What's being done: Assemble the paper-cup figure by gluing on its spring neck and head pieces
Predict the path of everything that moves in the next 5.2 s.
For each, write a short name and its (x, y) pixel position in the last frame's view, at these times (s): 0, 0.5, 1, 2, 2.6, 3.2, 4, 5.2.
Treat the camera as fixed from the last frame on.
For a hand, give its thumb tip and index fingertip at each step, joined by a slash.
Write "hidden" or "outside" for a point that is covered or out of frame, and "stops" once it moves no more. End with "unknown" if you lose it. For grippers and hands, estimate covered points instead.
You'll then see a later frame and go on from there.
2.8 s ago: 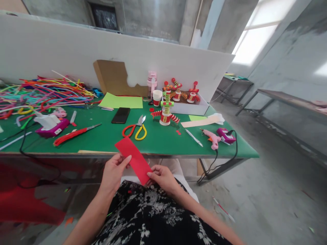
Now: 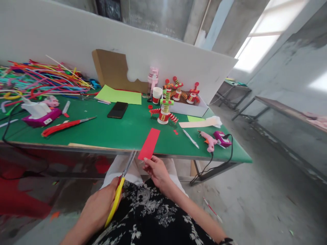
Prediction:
red paper strip: (149, 144) (151, 145) (149, 144) (157, 143) (148, 132) stops
scissors with red and yellow handles: (122, 178) (129, 183) (130, 158) (131, 122) stops
small round red cap: (150, 107) (150, 107) (150, 107) (153, 102) (143, 125) (149, 140) (149, 140) (150, 143)
right hand: (142, 159)/(144, 158) (145, 158)/(147, 158) (148, 157)/(150, 158) (164, 147)/(159, 158) (165, 152)/(161, 147) (149, 155)/(149, 145) (151, 154)/(151, 147) (158, 146)/(152, 142)

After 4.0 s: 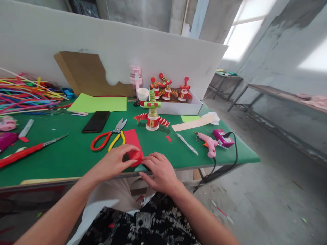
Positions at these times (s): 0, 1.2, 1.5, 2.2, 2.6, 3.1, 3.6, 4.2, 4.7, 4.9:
white pen: (188, 144) (188, 144) (188, 144) (188, 144) (197, 146) (97, 155) (111, 164) (113, 163) stops
left hand: (135, 159)/(138, 155) (136, 160)/(144, 156) (125, 155)/(132, 148) (159, 145)/(166, 149) (186, 143)/(188, 146) (114, 152)/(111, 154) (121, 160)/(123, 164) (123, 160)/(124, 163) stops
right hand: (139, 174)/(139, 164) (146, 162)/(138, 158) (149, 164)/(136, 160) (145, 166)/(136, 162) (143, 169)/(137, 156) (149, 165)/(135, 158) stops

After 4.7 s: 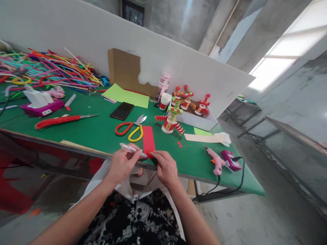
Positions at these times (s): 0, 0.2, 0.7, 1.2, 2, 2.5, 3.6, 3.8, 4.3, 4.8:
white pen: (133, 150) (133, 150) (135, 151) (133, 154) (132, 149) (134, 145) (145, 134) (147, 133) (155, 134) (145, 140)
left hand: (142, 150)/(140, 154) (141, 150)/(140, 153) (142, 152)/(141, 155) (141, 154)/(141, 157) (139, 149)/(138, 152) (141, 146)/(140, 148) (153, 138)/(147, 139) (155, 138)/(149, 140) (162, 142)/(156, 139) (151, 138)/(151, 138)

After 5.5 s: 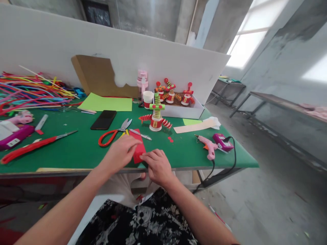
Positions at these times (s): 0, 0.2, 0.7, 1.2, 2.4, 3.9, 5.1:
white pen: (141, 135) (141, 135) (136, 133) (163, 140) (155, 141) (154, 145) (155, 147)
left hand: (136, 143)/(142, 144) (131, 159)/(141, 156) (139, 160)/(142, 159) (135, 162)/(141, 159) (131, 164)/(141, 156) stops
right hand: (148, 164)/(139, 159) (149, 164)/(140, 158) (145, 135)/(142, 133) (157, 134)/(153, 130) (144, 140)/(147, 146) (146, 144)/(148, 149) (145, 148)/(148, 153)

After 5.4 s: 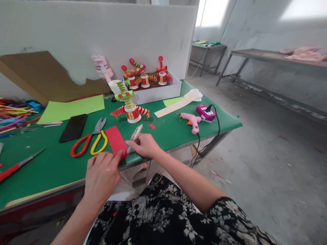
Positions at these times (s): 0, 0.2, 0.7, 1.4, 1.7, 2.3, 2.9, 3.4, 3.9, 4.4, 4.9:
white pen: (134, 139) (135, 139) (135, 139) (143, 129) (138, 139) (132, 148) (109, 153) (94, 185) (111, 178) (112, 175) (107, 177)
left hand: (114, 163)/(122, 152) (114, 163)/(123, 152) (114, 163)/(123, 153) (113, 163)/(123, 152) (112, 162)/(124, 152) (107, 159)/(123, 148) (107, 163)/(116, 156) (92, 188)/(96, 182) (111, 183)/(115, 176) (113, 179)/(119, 172) (105, 182)/(113, 173)
right hand: (125, 143)/(130, 148) (125, 142)/(130, 148) (125, 143)/(130, 148) (135, 126)/(137, 132) (135, 140)/(125, 139) (131, 149)/(122, 146) (127, 151)/(114, 136) (130, 150)/(122, 155) stops

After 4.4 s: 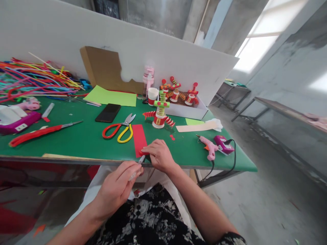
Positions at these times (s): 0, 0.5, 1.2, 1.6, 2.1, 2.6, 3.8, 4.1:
small round red cap: (143, 152) (143, 152) (143, 152) (143, 152) (143, 152) (143, 152) (184, 147) (192, 146)
white pen: (136, 168) (133, 168) (136, 167) (137, 166) (134, 166) (132, 166) (126, 167) (166, 147)
left hand: (136, 172)/(143, 167) (130, 172)/(138, 167) (134, 170)/(141, 166) (138, 166)/(144, 163) (133, 167)/(139, 164) (132, 166)/(139, 162) (125, 172)/(138, 163) (163, 162)/(173, 156)
right hand: (150, 152)/(140, 153) (150, 152)/(140, 153) (150, 152)/(140, 153) (150, 152)/(139, 152) (149, 152)/(139, 153) (150, 152)/(139, 152) (154, 147)/(151, 144) (191, 146)/(189, 143)

